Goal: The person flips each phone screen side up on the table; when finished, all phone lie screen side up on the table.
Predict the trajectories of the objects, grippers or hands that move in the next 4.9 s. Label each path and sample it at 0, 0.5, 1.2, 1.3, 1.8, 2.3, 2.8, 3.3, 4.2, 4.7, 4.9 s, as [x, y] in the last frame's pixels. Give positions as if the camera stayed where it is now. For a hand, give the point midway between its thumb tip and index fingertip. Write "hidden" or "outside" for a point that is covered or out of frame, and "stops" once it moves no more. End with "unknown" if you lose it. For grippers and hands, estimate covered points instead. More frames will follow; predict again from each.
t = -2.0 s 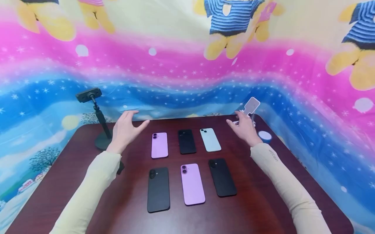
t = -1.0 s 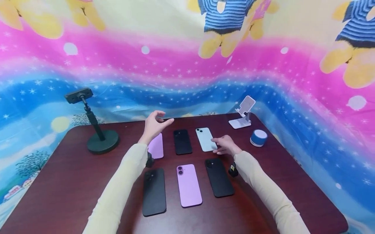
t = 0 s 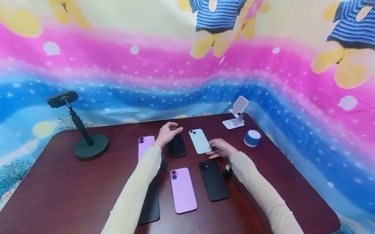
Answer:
left hand: [177, 127] [185, 131] [187, 131] [186, 131] [184, 130] [186, 130] [184, 129] [185, 131] [190, 128] stops

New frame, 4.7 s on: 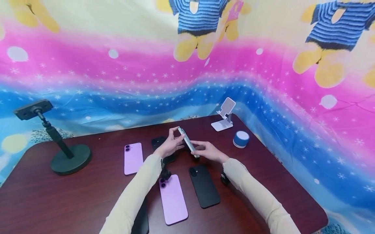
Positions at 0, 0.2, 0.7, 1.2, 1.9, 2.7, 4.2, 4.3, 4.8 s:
left hand: [179, 130] [178, 130] [177, 131] [179, 133] [177, 134] [177, 143] [179, 146] stops
right hand: [188, 146] [187, 146] [187, 145] [189, 145] [195, 140] [195, 144] [194, 150] stops

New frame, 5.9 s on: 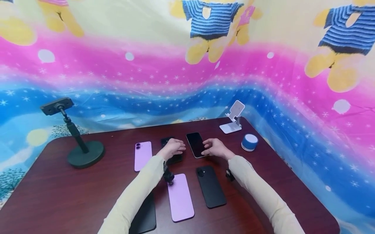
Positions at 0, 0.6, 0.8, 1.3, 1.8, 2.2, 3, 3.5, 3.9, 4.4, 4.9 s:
left hand: [180, 144] [165, 136] [162, 137] [158, 137] [160, 137] [159, 136] [160, 136] [161, 135] [160, 132] [161, 130] [164, 132]
right hand: [199, 148] [178, 156] [177, 158] [178, 158] [177, 160] [178, 159] [171, 158] [169, 160] [171, 158] [171, 156] [168, 143]

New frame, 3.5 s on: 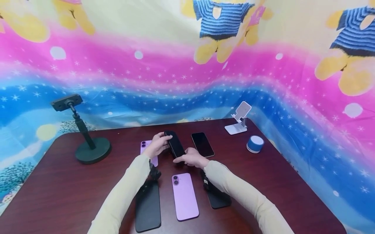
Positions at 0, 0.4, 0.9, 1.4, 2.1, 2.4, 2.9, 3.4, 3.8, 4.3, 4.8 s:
left hand: [167, 134] [166, 131] [167, 130] [170, 131] [170, 131] [168, 131] [166, 135] [165, 138] [166, 143] [168, 146] [169, 147]
right hand: [175, 159] [177, 157] [176, 155] [174, 142] [175, 139] [180, 137] [182, 136] [182, 139] [183, 143] [185, 146] [183, 147]

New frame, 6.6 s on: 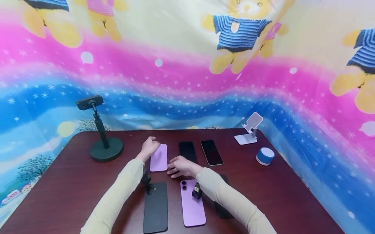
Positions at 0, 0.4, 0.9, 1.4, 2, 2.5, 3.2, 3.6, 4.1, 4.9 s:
left hand: [155, 140] [149, 144] [148, 144] [148, 143] [147, 141] [152, 136] [152, 134] [152, 135] [157, 134] [160, 135]
right hand: [165, 164] [164, 167] [162, 167] [160, 167] [155, 168] [155, 165] [155, 168] [155, 167] [158, 164] [159, 147]

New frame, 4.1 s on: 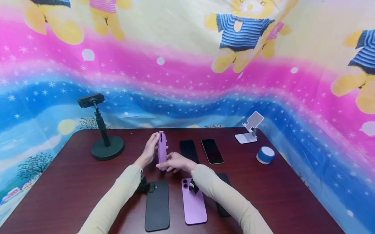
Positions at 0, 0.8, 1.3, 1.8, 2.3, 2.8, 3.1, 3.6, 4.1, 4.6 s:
left hand: [158, 133] [161, 133] [157, 137] [154, 142] [154, 144] [153, 148] [153, 149] [151, 149] stops
right hand: [159, 162] [160, 146] [165, 143] [168, 144] [171, 147] [171, 150] [169, 153] [168, 153] [165, 154] [163, 154]

